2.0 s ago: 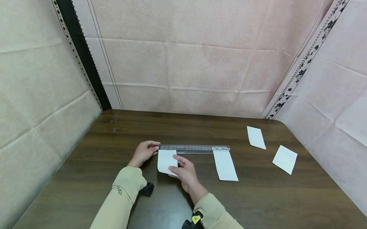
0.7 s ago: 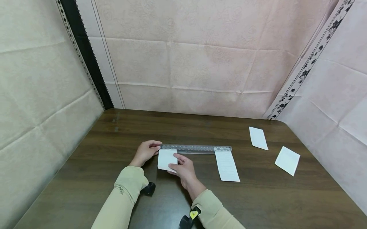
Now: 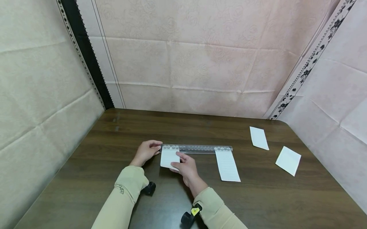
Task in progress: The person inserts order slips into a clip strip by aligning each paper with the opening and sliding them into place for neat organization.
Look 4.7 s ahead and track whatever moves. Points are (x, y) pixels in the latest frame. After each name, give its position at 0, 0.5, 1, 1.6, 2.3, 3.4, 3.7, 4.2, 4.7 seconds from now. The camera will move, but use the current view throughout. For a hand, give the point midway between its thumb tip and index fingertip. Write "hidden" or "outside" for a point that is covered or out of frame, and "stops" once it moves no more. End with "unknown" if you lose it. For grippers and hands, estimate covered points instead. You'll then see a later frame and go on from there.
white lined order slip: (170, 158) (172, 158) (175, 159) (177, 159) (180, 158) (184, 159) (185, 158) (187, 158) (190, 159)
right hand: (172, 159) (173, 158) (176, 158) (179, 159) (182, 159) (186, 159) (187, 159) (189, 160) (191, 159)

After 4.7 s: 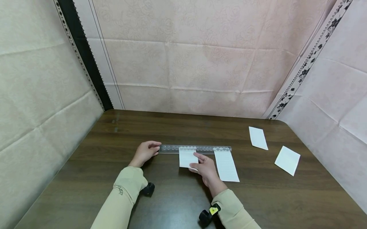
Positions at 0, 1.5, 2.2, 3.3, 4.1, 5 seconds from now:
white lined order slip: (189, 159) (196, 159) (200, 159) (206, 158) (207, 160) (207, 164)
right hand: (190, 159) (198, 159) (202, 159) (208, 159) (211, 159) (221, 162)

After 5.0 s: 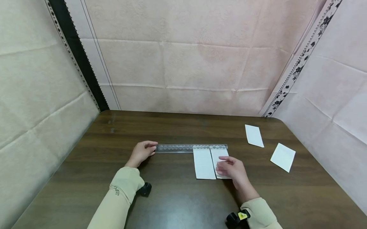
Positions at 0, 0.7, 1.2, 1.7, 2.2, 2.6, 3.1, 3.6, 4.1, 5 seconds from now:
right hand: (217, 160) (233, 153) (247, 153) (260, 154) (272, 156) (280, 158) (280, 158) (280, 160) (277, 160) (282, 161)

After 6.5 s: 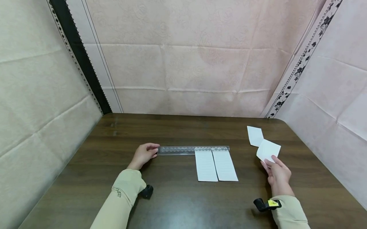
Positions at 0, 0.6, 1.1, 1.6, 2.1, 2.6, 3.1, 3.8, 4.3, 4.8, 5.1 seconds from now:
white lined order slip: (268, 153) (260, 150) (255, 147) (248, 145) (240, 145) (236, 144) (231, 144) (223, 144) (217, 145) (211, 147) (207, 147)
right hand: (266, 158) (260, 155) (255, 152) (248, 150) (242, 150) (237, 149) (232, 149) (224, 150) (218, 152) (212, 153) (209, 155)

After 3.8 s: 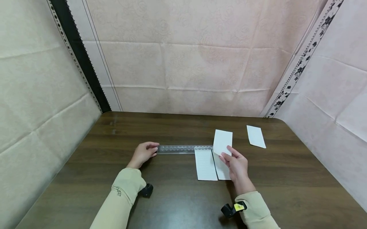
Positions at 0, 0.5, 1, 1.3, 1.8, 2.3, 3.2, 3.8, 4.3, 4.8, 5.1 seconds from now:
white lined order slip: (222, 144) (217, 145) (211, 146) (207, 146) (202, 147) (197, 149) (189, 152) (184, 154) (180, 155) (177, 157) (174, 158)
right hand: (224, 149) (218, 151) (212, 153) (208, 154) (204, 155) (199, 156) (190, 159) (186, 161) (182, 162) (178, 163) (176, 164)

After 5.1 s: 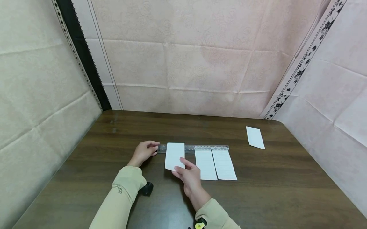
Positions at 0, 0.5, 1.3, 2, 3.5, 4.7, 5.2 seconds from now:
white lined order slip: (175, 157) (170, 161) (164, 164) (162, 163) (170, 159) (174, 159) (175, 159)
right hand: (176, 163) (172, 167) (166, 171) (164, 168) (171, 166) (176, 166) (176, 166)

